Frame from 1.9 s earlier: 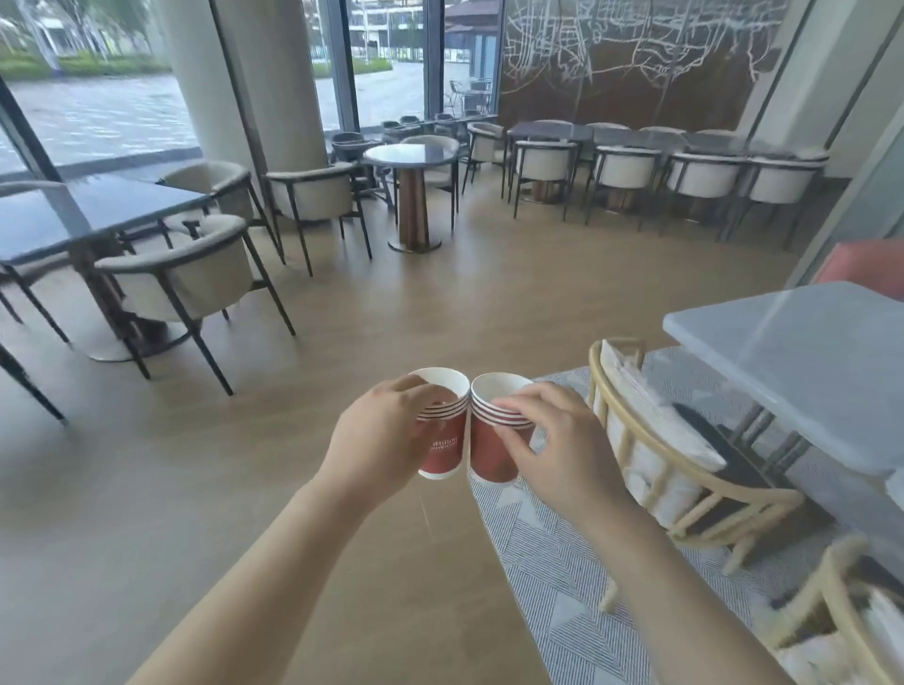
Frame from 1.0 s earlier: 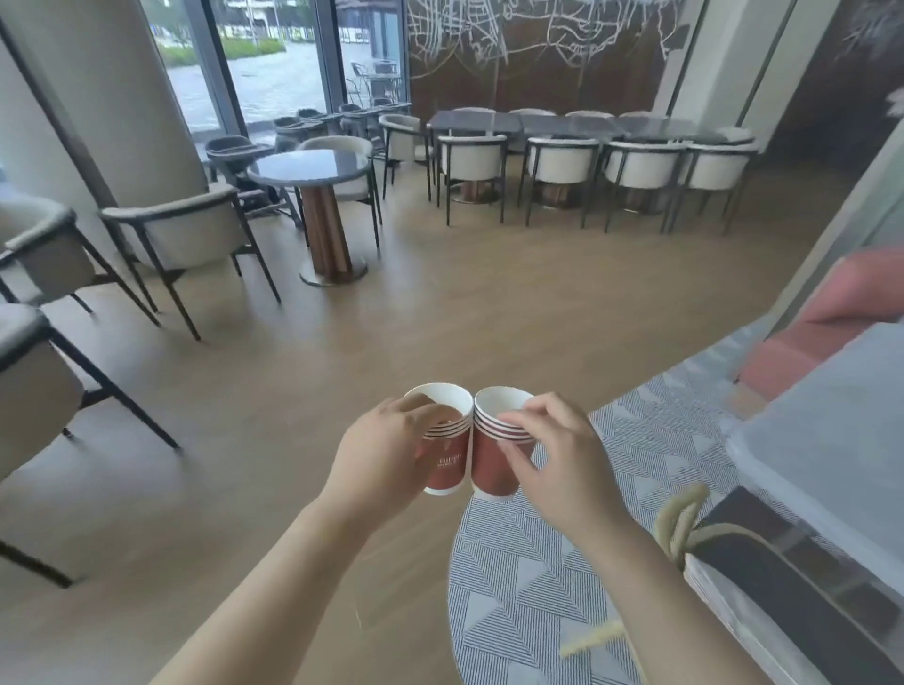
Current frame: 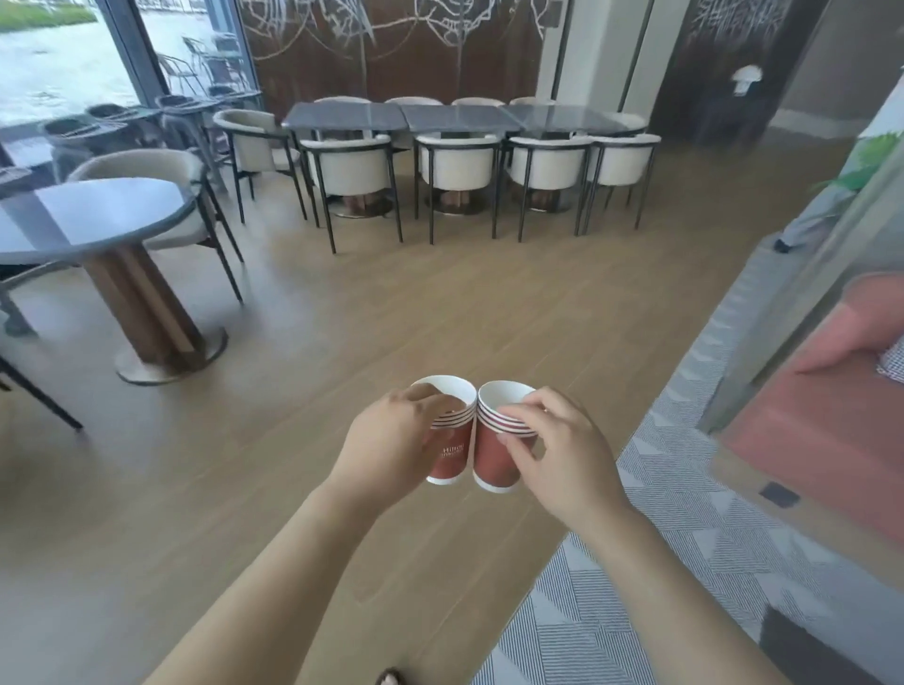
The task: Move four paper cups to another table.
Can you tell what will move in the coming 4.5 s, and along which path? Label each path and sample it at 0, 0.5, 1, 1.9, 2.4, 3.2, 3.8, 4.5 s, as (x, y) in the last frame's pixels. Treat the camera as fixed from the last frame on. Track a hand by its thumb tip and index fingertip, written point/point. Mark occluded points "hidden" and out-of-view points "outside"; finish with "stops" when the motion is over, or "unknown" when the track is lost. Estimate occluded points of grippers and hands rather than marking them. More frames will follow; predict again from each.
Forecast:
stack of red paper cups: (448, 429) (471, 265) (508, 190) (556, 146) (580, 138) (614, 116) (653, 104) (691, 91)
stack of red paper cups: (503, 435) (501, 273) (530, 195) (570, 150) (593, 139) (625, 118) (664, 106) (699, 95)
left hand: (437, 430)/(463, 413) (466, 262)/(482, 258) (506, 188)/(514, 185) (551, 148)/(558, 146) (578, 138)/(582, 137) (613, 116)/(617, 115) (651, 105)/(655, 102) (692, 90)/(693, 92)
right hand: (505, 434)/(500, 414) (503, 275)/(502, 262) (532, 198)/(530, 188) (571, 154)/(571, 150) (593, 143)/(593, 139) (625, 121)/(626, 117) (664, 109)/(665, 106) (699, 97)/(700, 94)

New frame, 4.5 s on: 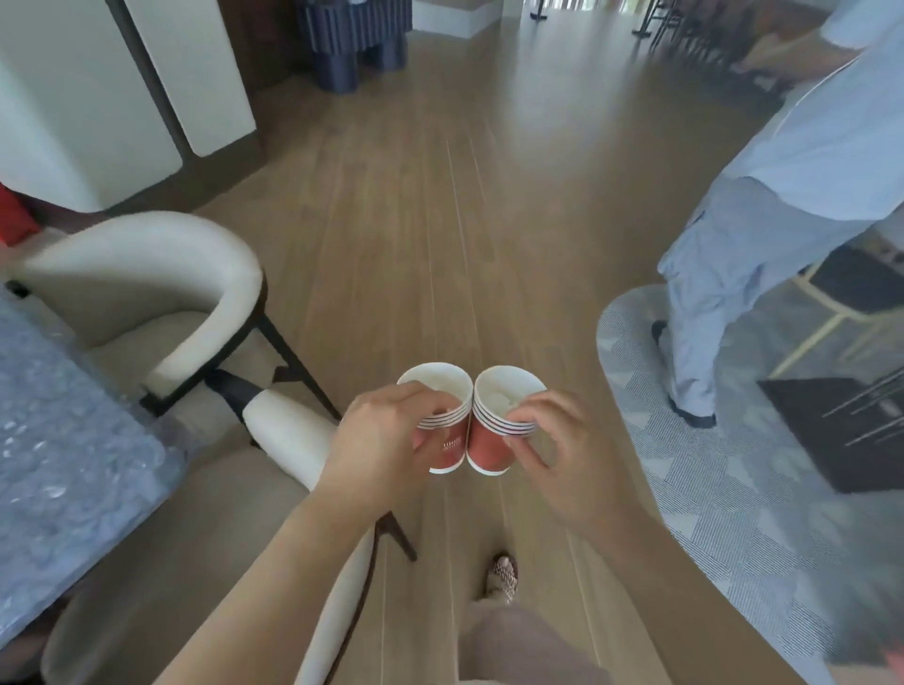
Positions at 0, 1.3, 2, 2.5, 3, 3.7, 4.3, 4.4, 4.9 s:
stack of red paper cups: (439, 417) outside outside outside outside outside outside stops
stack of red paper cups: (503, 418) (384, 64) (338, 10) outside outside outside outside stops
left hand: (447, 427)/(455, 411) (363, 90)/(367, 83) (323, 30)/(325, 24) outside outside outside outside outside outside
right hand: (513, 434)/(511, 419) (390, 93)/(388, 86) (343, 35)/(341, 25) outside outside outside outside outside outside

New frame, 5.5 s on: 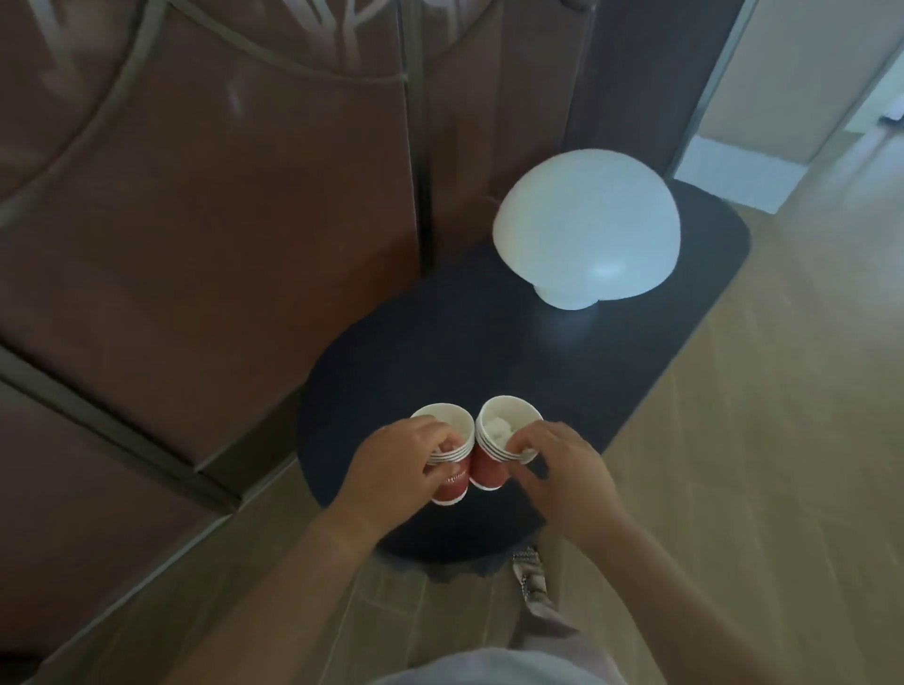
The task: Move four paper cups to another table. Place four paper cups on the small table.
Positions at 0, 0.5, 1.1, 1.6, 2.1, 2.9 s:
stack of red paper cups: (446, 452) (498, 266) (465, 297) (448, 310) (450, 290) (450, 290)
stack of red paper cups: (501, 441) (502, 341) (481, 348) (475, 344) (472, 335) (472, 335)
left hand: (460, 464)/(459, 445) (461, 383)/(464, 375) (452, 402)/(452, 398) (436, 403)/(438, 398) (444, 393)/(421, 360) (444, 374)/(407, 349)
right hand: (509, 467)/(508, 455) (512, 376)/(512, 370) (496, 381)/(501, 375) (491, 375)/(494, 370) (484, 377)/(467, 337) (473, 368)/(467, 328)

